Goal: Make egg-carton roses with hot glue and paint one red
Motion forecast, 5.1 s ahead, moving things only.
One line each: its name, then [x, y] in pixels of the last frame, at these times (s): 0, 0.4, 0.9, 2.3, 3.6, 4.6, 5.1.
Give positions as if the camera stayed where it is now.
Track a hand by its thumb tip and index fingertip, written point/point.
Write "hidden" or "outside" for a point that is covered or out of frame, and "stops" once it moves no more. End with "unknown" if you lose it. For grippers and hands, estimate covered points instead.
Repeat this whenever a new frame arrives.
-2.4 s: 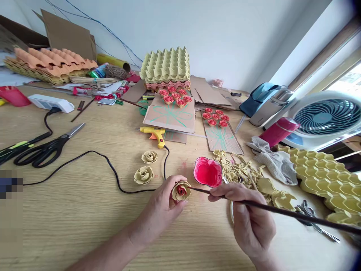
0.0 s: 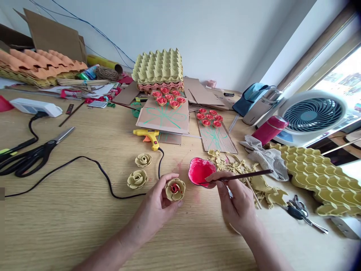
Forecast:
long dark paintbrush: [237, 177] [238, 176] [256, 220] [247, 232] [217, 233] [265, 207] [238, 185]
right hand: [218, 183]/[209, 182] [219, 181]/[211, 180] [228, 210]/[215, 208] [221, 227]/[209, 219] [210, 239]/[200, 228] [223, 197]/[219, 193] [216, 186]/[207, 185]

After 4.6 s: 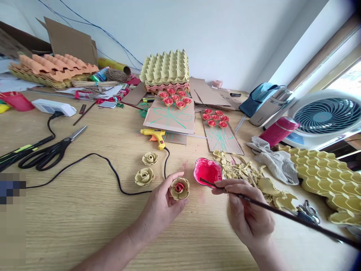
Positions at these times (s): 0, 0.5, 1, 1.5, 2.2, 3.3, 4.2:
egg-carton rose with red center: [180, 189] [182, 188] [180, 189] [182, 190] [181, 186] [180, 193] [185, 197]
long dark paintbrush: [274, 209] [244, 186] [251, 179] [272, 194] [284, 207] [217, 217] [245, 231]
left hand: [186, 198]/[183, 175] [188, 198]/[186, 176] [187, 201]/[184, 178] [189, 201]/[183, 181] [189, 198]/[182, 177] [184, 200]/[184, 184] [183, 204]/[192, 189]
right hand: [230, 197]/[225, 192] [222, 186]/[213, 184] [230, 184]/[220, 180] [248, 192]/[241, 186] [251, 203]/[239, 200] [223, 243]/[214, 228] [219, 225]/[207, 218]

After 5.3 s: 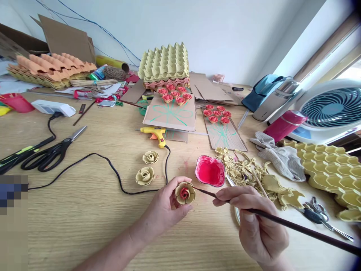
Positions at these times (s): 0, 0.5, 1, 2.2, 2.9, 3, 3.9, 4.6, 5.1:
long dark paintbrush: [271, 218] [280, 205] [245, 181] [254, 237] [262, 232] [265, 231] [236, 234] [222, 229] [275, 229]
left hand: [192, 206]/[191, 183] [191, 205]/[189, 186] [184, 202]/[189, 181] [187, 202]/[193, 184] [189, 202]/[188, 179] [190, 202]/[188, 180] [188, 199]/[189, 183] [186, 198]/[186, 180] [187, 196]/[182, 181]
right hand: [245, 213]/[231, 209] [241, 196]/[231, 190] [224, 183]/[213, 180] [227, 229]/[212, 221] [233, 223]/[217, 216] [231, 219]/[218, 212] [223, 238]/[210, 224] [215, 229]/[205, 222] [243, 215]/[235, 209]

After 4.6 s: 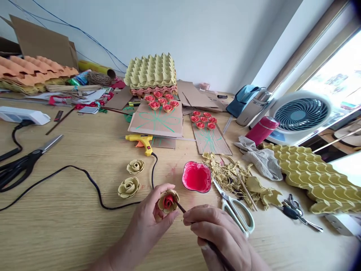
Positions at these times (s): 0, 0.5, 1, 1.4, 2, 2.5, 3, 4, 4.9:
long dark paintbrush: [206, 239] [252, 233] [236, 187] [231, 186] [246, 231] [227, 236] [240, 235] [231, 240] [215, 244]
right hand: [199, 239]/[189, 234] [225, 221]/[217, 216] [215, 189]/[205, 187] [213, 189]/[202, 189] [226, 229]/[212, 222] [207, 231]/[194, 225] [212, 229]/[201, 223] [205, 231]/[193, 224] [205, 241]/[187, 235]

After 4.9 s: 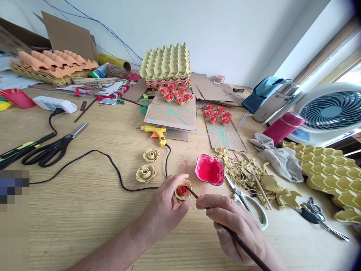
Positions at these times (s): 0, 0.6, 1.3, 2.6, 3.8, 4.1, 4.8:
egg-carton rose with red center: [183, 190] [181, 187] [183, 187] [185, 188] [183, 184] [178, 177] [177, 177]
long dark paintbrush: [230, 231] [256, 184] [278, 187] [270, 204] [294, 193] [295, 185] [303, 186]
left hand: [185, 198]/[189, 177] [185, 195]/[184, 180] [187, 196]/[184, 179] [187, 199]/[188, 179] [186, 193]/[183, 175] [180, 185]/[178, 169] [175, 185]/[180, 168]
right hand: [220, 227]/[203, 220] [229, 184]/[219, 180] [251, 188]/[241, 180] [238, 201]/[225, 195] [264, 188]/[257, 183] [261, 178]/[251, 173] [266, 178]/[257, 174]

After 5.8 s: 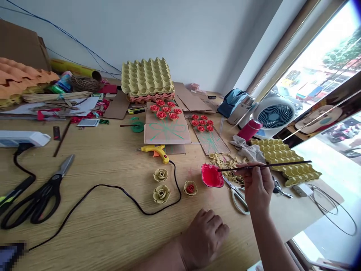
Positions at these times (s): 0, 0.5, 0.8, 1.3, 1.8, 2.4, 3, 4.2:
egg-carton rose with red center: [191, 188] [191, 188] [191, 188] [191, 187] [192, 185] [190, 189] [195, 190] [199, 193]
long dark paintbrush: [264, 166] [260, 164] [245, 162] [234, 170] [241, 164] [244, 164] [254, 178] [254, 180]
left hand: [224, 239]/[221, 235] [211, 224]/[218, 221] [189, 194]/[192, 176] [188, 191]/[193, 174] [193, 187]/[195, 176] [192, 195]/[191, 180] [194, 197]/[195, 182] [197, 203]/[202, 184]
right hand: [253, 165]/[249, 166] [247, 167]/[243, 167] [237, 168]/[231, 171] [226, 177]/[220, 179] [229, 173]/[224, 174] [232, 172]/[226, 172] [230, 183]/[225, 182] [230, 184]/[224, 182]

